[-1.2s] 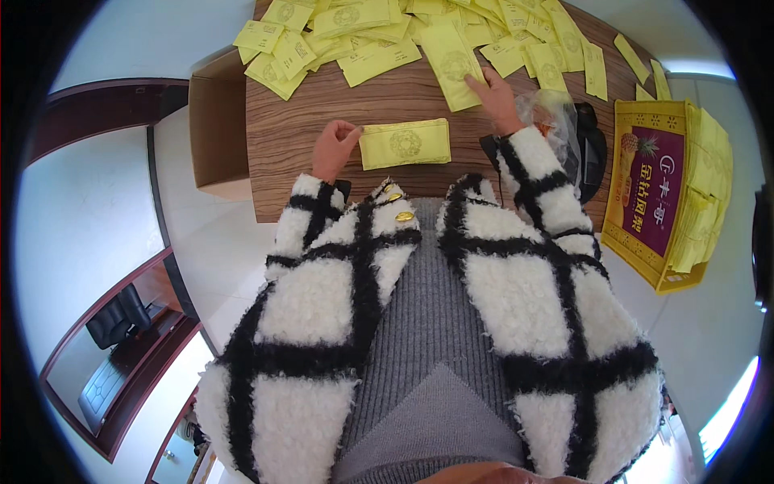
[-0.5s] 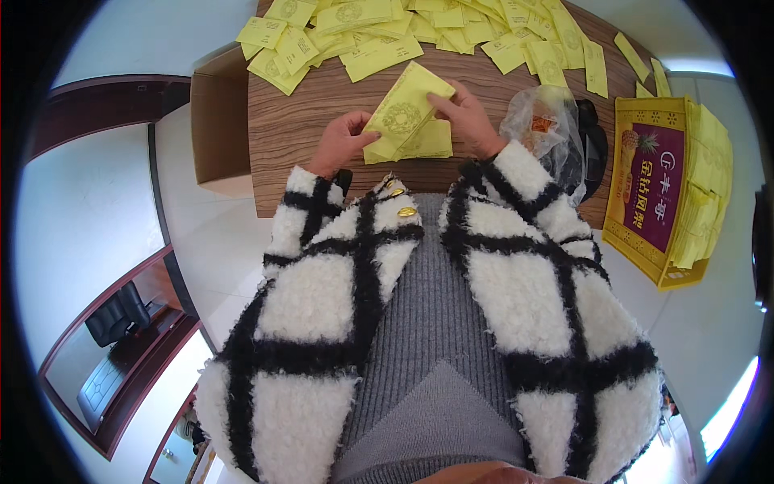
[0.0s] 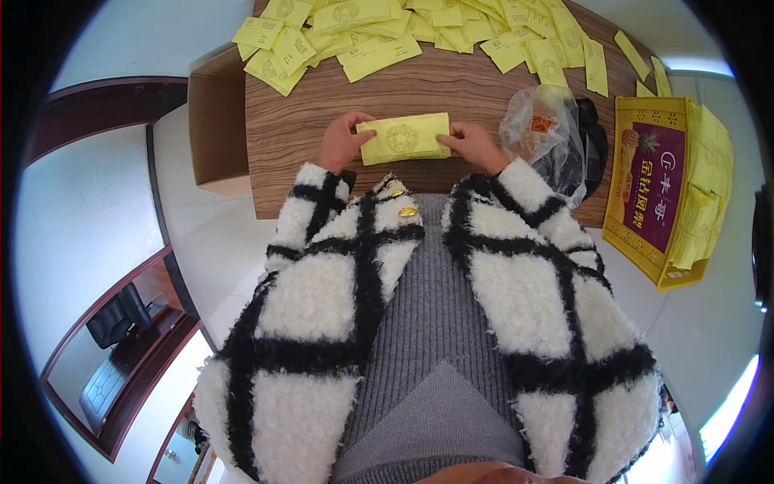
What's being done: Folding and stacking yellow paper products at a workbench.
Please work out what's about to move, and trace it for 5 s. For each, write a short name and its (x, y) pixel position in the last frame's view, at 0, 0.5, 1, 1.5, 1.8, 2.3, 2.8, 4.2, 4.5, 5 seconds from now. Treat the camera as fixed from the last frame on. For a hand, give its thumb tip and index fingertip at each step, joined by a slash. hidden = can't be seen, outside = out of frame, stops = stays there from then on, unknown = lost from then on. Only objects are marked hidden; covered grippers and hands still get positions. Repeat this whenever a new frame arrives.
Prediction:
stack of yellow paper packets: (406, 145) (411, 137) (407, 147) (395, 125) (388, 118) (389, 117) (415, 110) (409, 121) (411, 123) (418, 121)
left hand: (374, 132)/(373, 122) (398, 130)/(388, 102) (400, 159)/(393, 133) (400, 151)/(402, 114) (391, 133)/(391, 102) (395, 128)/(390, 103) (385, 109)/(403, 105) (371, 119)/(407, 110) (373, 123)/(406, 112) (377, 125)/(414, 113)
right hand: (439, 137)/(446, 142) (442, 137)/(452, 146) (438, 149)/(449, 154) (436, 154)/(447, 154) (442, 152)/(449, 151) (448, 147)/(452, 152) (453, 127)/(453, 131) (415, 119)/(429, 104) (417, 120)/(430, 103) (411, 125)/(436, 97)

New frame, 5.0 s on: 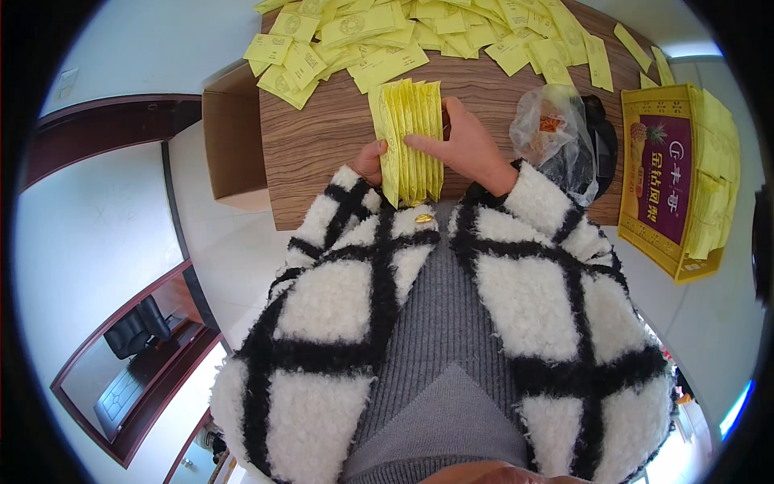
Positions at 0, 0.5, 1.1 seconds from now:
stack of yellow paper packets: (409, 142) (409, 141) (424, 130)
left hand: (383, 139)/(418, 125) (381, 139)/(417, 129) (396, 127)/(422, 120)
right hand: (413, 139)/(437, 109) (415, 137)/(437, 113) (440, 122)/(449, 106)

